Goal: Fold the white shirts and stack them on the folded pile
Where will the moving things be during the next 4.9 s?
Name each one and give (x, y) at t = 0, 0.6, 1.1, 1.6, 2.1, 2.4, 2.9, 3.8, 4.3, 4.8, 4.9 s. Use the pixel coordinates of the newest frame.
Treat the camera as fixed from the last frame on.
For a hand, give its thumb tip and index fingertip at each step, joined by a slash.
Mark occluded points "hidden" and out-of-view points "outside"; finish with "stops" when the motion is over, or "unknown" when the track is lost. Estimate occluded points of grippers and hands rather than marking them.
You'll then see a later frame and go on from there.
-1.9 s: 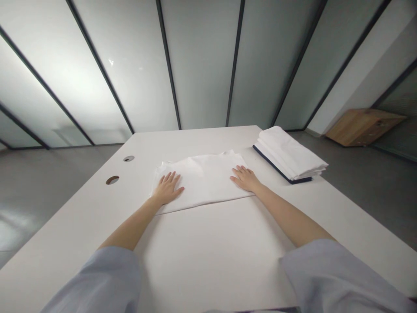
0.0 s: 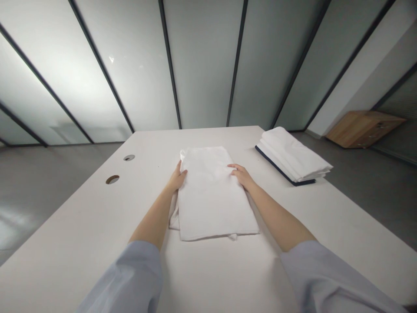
white shirt: (210, 188) (209, 187) (209, 186) (212, 175) (211, 148) (210, 169) (209, 167) (210, 173) (209, 171) (209, 176) (210, 175)
left hand: (188, 170)/(182, 162) (189, 180)/(189, 168) (189, 180)/(188, 172) (187, 157)/(187, 155) (184, 169)/(189, 163) (185, 187)/(190, 178) (183, 183)/(186, 176) (186, 187)/(189, 179) (183, 173)/(183, 178) (181, 177)/(179, 165) (180, 177)/(179, 163)
right hand: (232, 174)/(226, 167) (235, 178)/(226, 166) (233, 179)/(226, 169) (237, 155)/(234, 152) (240, 168)/(234, 161) (236, 186)/(230, 179) (235, 183)/(230, 174) (232, 188)/(231, 179) (234, 172)/(235, 176) (235, 173)/(238, 173) (236, 172)/(239, 166)

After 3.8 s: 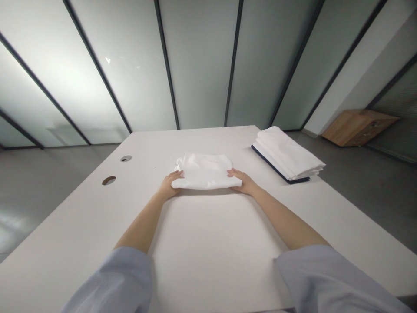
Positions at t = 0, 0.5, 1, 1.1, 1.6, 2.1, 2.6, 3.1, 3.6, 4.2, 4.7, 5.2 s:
white shirt: (206, 172) (205, 171) (205, 175) (206, 175) (205, 176) (201, 176) (200, 178) (207, 183) (234, 176) (279, 152) (285, 149) (294, 147)
left hand: (182, 187)/(185, 179) (179, 173)/(179, 178) (177, 177)/(175, 165) (177, 177)/(176, 163) (201, 173)/(195, 166) (181, 173)/(174, 168) (162, 169)/(165, 170) (162, 169)/(163, 168) (164, 169)/(163, 168) (163, 169)/(164, 170) (162, 170)/(163, 171) (172, 173)/(172, 175)
right hand: (228, 187)/(227, 178) (230, 171)/(231, 175) (231, 172)/(234, 172) (232, 171)/(235, 165) (210, 172)/(211, 165) (209, 173)/(216, 169) (206, 176)/(209, 172) (210, 179)/(210, 178) (237, 170)/(237, 169) (278, 137)/(285, 142) (288, 139)/(295, 143) (291, 130)/(294, 124)

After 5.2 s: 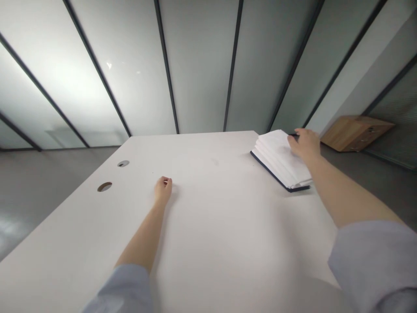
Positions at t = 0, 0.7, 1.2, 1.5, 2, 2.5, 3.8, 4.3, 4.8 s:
left hand: (169, 180)/(170, 182) (184, 185)/(184, 177) (189, 187)/(184, 176) (194, 192)/(185, 180) unknown
right hand: (289, 137)/(293, 132) (225, 183)/(224, 177) (219, 187)/(222, 176) unknown

